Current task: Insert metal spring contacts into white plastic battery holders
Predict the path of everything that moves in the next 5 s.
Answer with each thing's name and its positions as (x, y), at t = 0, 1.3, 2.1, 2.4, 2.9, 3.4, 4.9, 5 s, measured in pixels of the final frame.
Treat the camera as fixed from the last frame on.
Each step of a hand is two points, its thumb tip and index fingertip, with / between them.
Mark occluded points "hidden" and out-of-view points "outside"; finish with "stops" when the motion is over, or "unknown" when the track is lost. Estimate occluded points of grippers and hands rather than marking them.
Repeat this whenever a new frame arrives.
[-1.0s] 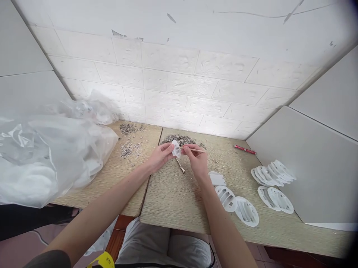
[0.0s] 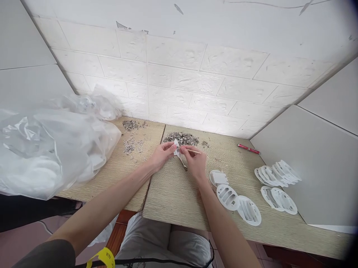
left hand: (177, 145)/(179, 144) (175, 144)/(176, 144) (175, 144)/(175, 144) (175, 145)/(175, 145) (176, 142)/(179, 144) (171, 139)/(176, 140) (182, 155)/(180, 143) (183, 157)/(181, 143)

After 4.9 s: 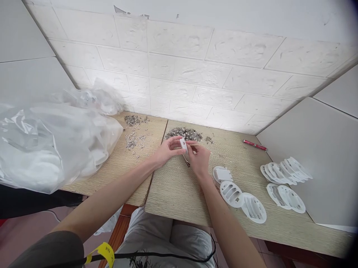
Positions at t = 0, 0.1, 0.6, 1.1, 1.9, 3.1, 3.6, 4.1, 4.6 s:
thin wooden stick: (192, 147) (192, 147) (200, 142) (197, 143) (198, 144) (196, 143) (196, 142) (196, 144) (195, 146)
left hand: (185, 150)/(183, 138) (186, 153)/(184, 139) (179, 140)/(182, 134) (180, 140)/(181, 136) (179, 140)/(181, 136) (179, 139)/(181, 136) (178, 139)/(179, 136) (178, 139)/(179, 137) (180, 144)/(181, 138)
right hand: (187, 144)/(183, 144) (187, 144)/(183, 144) (193, 139)/(190, 141) (191, 141)/(188, 140) (190, 141)/(188, 142) (190, 141)/(187, 141) (190, 141)/(186, 141) (189, 140)/(186, 141) (187, 144)/(183, 144)

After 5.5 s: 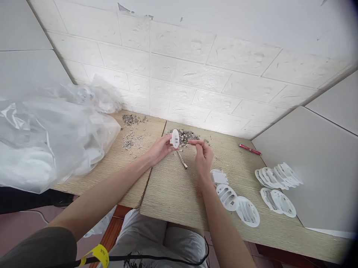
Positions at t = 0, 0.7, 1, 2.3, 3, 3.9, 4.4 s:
round white plastic battery holder: (175, 138) (174, 141) (174, 141) (176, 143) (176, 143) (178, 145) (176, 141)
thin wooden stick: (194, 144) (183, 150) (182, 149) (182, 151) (184, 151) (185, 151) (186, 150)
left hand: (173, 134)/(178, 135) (173, 134)/(176, 143) (173, 135)/(176, 144) (175, 137)/(181, 141) (175, 137)/(181, 139) (178, 141)/(180, 139) (175, 136)/(178, 138)
right hand: (197, 144)/(189, 143) (181, 150)/(180, 151) (179, 149)/(176, 150) (179, 149)/(178, 154) (180, 148)/(181, 156) (181, 150)/(184, 157) (182, 149)/(181, 154)

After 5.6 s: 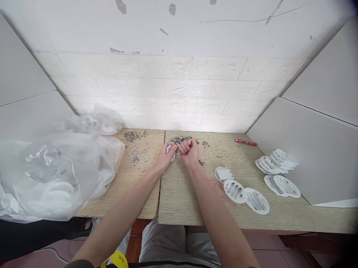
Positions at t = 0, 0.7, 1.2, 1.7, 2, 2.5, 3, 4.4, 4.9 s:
thin wooden stick: (190, 151) (182, 148) hidden hidden hidden hidden hidden hidden hidden
right hand: (193, 134)/(189, 144) (194, 133)/(181, 144) (194, 134)/(190, 145) (192, 134)/(188, 146) (187, 132)/(181, 142) (192, 132)/(188, 145) (190, 131)/(185, 146) (194, 132)/(187, 146) (197, 132)/(189, 146)

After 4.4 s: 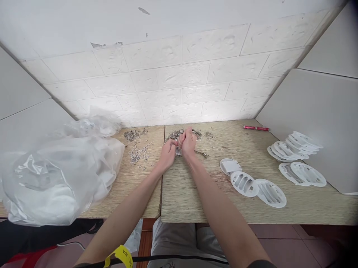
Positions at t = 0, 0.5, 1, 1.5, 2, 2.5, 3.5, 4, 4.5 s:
left hand: (173, 146)/(178, 146) (173, 146)/(177, 147) (173, 147)/(178, 149) (174, 148)/(180, 150) (174, 148)/(180, 149) (174, 148)/(181, 151) (173, 148)/(179, 141) stops

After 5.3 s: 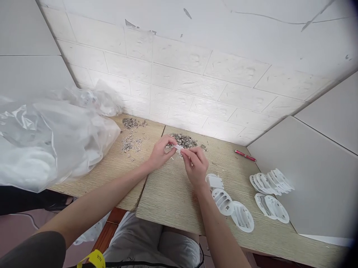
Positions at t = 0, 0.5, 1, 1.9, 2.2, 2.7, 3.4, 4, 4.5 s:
round white plastic battery holder: (178, 149) (178, 151) (176, 158) (173, 174) (172, 178) (176, 155) (176, 158) (175, 159) (184, 155)
left hand: (177, 147)/(177, 146) (179, 151)/(180, 149) (178, 154)/(180, 153) (173, 172)/(173, 172) (174, 172)/(172, 174) (181, 151)/(180, 151) (180, 151)/(181, 149) (181, 153)/(176, 144) (166, 145)/(169, 138)
right hand: (185, 153)/(181, 152) (183, 152)/(182, 150) (181, 154)/(181, 156) (179, 172)/(182, 173) (179, 172)/(178, 173) (181, 150)/(181, 153) (183, 151)/(180, 153) (181, 152)/(179, 153) (191, 148)/(188, 151)

